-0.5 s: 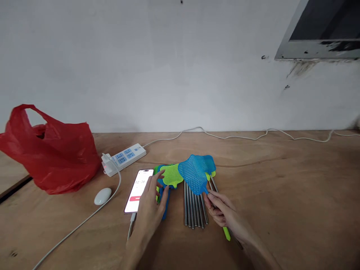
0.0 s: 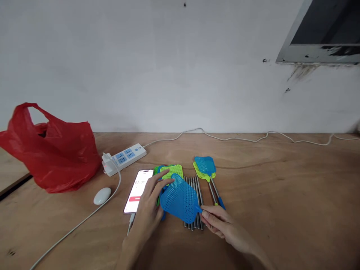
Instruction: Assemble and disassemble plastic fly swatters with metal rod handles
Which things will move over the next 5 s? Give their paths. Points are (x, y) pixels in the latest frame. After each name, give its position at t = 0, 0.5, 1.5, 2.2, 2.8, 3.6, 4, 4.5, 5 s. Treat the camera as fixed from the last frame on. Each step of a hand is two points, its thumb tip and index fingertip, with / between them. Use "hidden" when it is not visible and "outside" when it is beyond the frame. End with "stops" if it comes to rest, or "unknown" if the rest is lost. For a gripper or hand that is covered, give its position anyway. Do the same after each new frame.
blue swatter head: (180, 199) (183, 194) (184, 202) (187, 192) (170, 173) stops
metal rod: (209, 215) (213, 210) (217, 199) (225, 207) (224, 198) (210, 194) (203, 199) stops
blue handle grip: (222, 203) (222, 203) (222, 203) (222, 203) (222, 203) (222, 203) (222, 203) (222, 203) (230, 220)
left hand: (162, 194)/(174, 181) (170, 190)/(167, 190) (176, 188)/(172, 192) (174, 186)/(168, 178) (165, 173)/(163, 172) (166, 175)/(168, 176) (170, 179)/(172, 182) stops
right hand: (202, 211)/(209, 229) (200, 207)/(213, 223) (204, 198)/(199, 198) (203, 193)/(201, 194) (214, 180)/(210, 178) (204, 185)/(203, 177) (204, 190)/(202, 181) (215, 187)/(217, 189) (217, 188)/(218, 188)

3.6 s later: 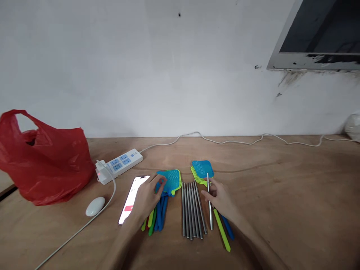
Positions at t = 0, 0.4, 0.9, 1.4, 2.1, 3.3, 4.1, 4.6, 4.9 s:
metal rod: (209, 201) (203, 206) stops
blue swatter head: (202, 169) (202, 169) (202, 169) (204, 168) (206, 164) (206, 167) (219, 156) (221, 176) (217, 190)
metal rod: (213, 191) (213, 191) (213, 191) (213, 190) (214, 184) (215, 187) (209, 185) (190, 200) (189, 205)
blue handle grip: (228, 228) (228, 228) (228, 228) (231, 228) (238, 229) (242, 235) (206, 217) (176, 216) (173, 212)
left hand: (164, 182)/(166, 183) (168, 185)/(169, 189) (168, 187)/(170, 190) (168, 188)/(170, 190) (167, 187)/(170, 190) (170, 190)/(172, 191) (181, 201)/(184, 203) (185, 212)/(186, 218) (181, 209)/(177, 215)
right hand: (203, 191)/(201, 182) (203, 196)/(200, 186) (214, 192)/(216, 194) (216, 193)/(216, 193) (212, 193)/(215, 197) (213, 190)/(214, 191) (216, 176)/(211, 180) (202, 212)/(205, 225) (211, 203)/(208, 199)

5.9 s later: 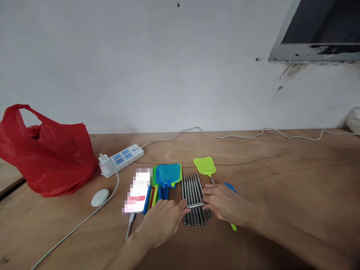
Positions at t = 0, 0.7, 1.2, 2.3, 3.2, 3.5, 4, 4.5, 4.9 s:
blue swatter head: (229, 188) (235, 183) (230, 186) (235, 188) (227, 195) (228, 198) (219, 182) (226, 173) (236, 167)
metal rod: (195, 205) (194, 205) (196, 207) (188, 207) (192, 203) (194, 208) (194, 200) (205, 198) (208, 205)
blue handle grip: hidden hidden (131, 228) hidden (167, 212) (174, 216) (176, 215) (193, 211) (191, 227)
left hand: (186, 209)/(179, 215) (175, 212)/(170, 219) (186, 214)/(181, 220) (164, 213)/(160, 214) (166, 215)/(164, 217) (173, 218)/(171, 215) (171, 219)/(172, 217) (185, 221)/(188, 221) (192, 243)/(182, 248)
right hand: (204, 206)/(209, 208) (215, 202)/(218, 206) (206, 207)/(210, 208) (215, 203)/(218, 207) (229, 178)/(227, 174) (223, 183)/(226, 187) (234, 190)/(232, 197) (214, 181)/(218, 191) (216, 173)/(226, 190)

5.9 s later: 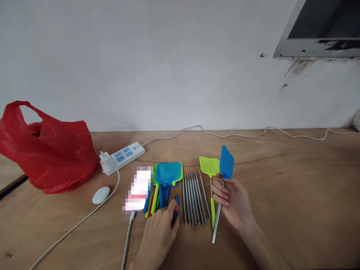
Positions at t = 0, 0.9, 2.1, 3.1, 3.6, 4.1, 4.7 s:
blue swatter head: (227, 162) (212, 162) (182, 191) (173, 169) stops
metal rod: (218, 212) (225, 211) (220, 214) (222, 197) (211, 186) (208, 192) (207, 197)
blue handle grip: (177, 205) (169, 207) stops
left hand: (173, 217)/(176, 212) (171, 203)/(172, 209) (169, 183)/(166, 193) (171, 173)/(170, 172) (164, 169)/(166, 166) (169, 172)/(170, 168) (178, 179)/(180, 173)
right hand: (221, 179)/(221, 180) (216, 179)/(211, 183) (203, 205)/(202, 214) (207, 173)/(203, 178) (208, 162)/(205, 171) (202, 179)/(200, 172) (210, 181)/(209, 175)

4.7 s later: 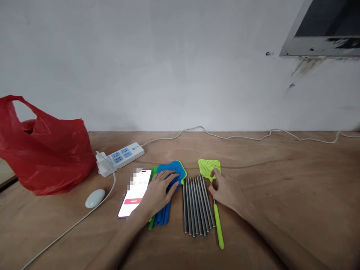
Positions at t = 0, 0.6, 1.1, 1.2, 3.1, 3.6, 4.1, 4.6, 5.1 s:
lime green swatter head: (209, 168) (211, 160) (223, 161) (223, 162) (222, 173) (223, 175) (222, 173) (230, 174) (237, 181)
metal rod: (214, 195) (220, 193) (209, 188) (205, 190) (199, 194) (200, 194) (199, 195) (200, 202) (201, 208)
lime green handle grip: (219, 227) (228, 225) (192, 210) (186, 208) (180, 202) (181, 202) (180, 202) (181, 206) hidden
left hand: (178, 182)/(180, 175) (178, 180)/(179, 182) (192, 195)/(191, 207) (195, 198)/(192, 210) (193, 199)/(188, 203) (193, 199)/(188, 203) (191, 199)/(188, 205) (193, 204)/(183, 214) (187, 213)/(177, 221)
right hand: (213, 185)/(211, 179) (214, 179)/(215, 173) (211, 174)/(212, 177) (209, 175)/(208, 175) unknown

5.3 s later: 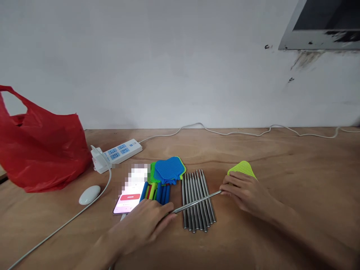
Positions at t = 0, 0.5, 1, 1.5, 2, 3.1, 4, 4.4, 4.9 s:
lime green swatter head: (242, 171) (235, 182) (236, 182) (235, 188) (235, 186) (228, 162) (223, 150) (211, 152) (203, 154)
metal rod: (197, 202) (196, 208) (195, 207) (199, 206) (197, 201) (202, 181) (211, 197) (216, 204) (227, 201)
lime green handle grip: hidden hidden hidden (174, 216) (172, 213) (188, 192) (171, 203) (171, 201) (173, 204)
left hand: (174, 213)/(167, 223) (186, 216)/(176, 222) (184, 217)/(173, 225) (175, 219)/(168, 228) (173, 215)/(169, 224) (189, 195)/(183, 203) (181, 191)/(170, 206) (178, 188)/(175, 185) (176, 188)/(174, 186)
right hand: (227, 187)/(222, 193) (208, 204)/(208, 206) (214, 198)/(214, 208) (224, 194)/(218, 190) (235, 179)/(230, 181) (217, 179)/(212, 176) (216, 166)/(214, 172) (212, 172)/(210, 181) (212, 171)/(209, 181)

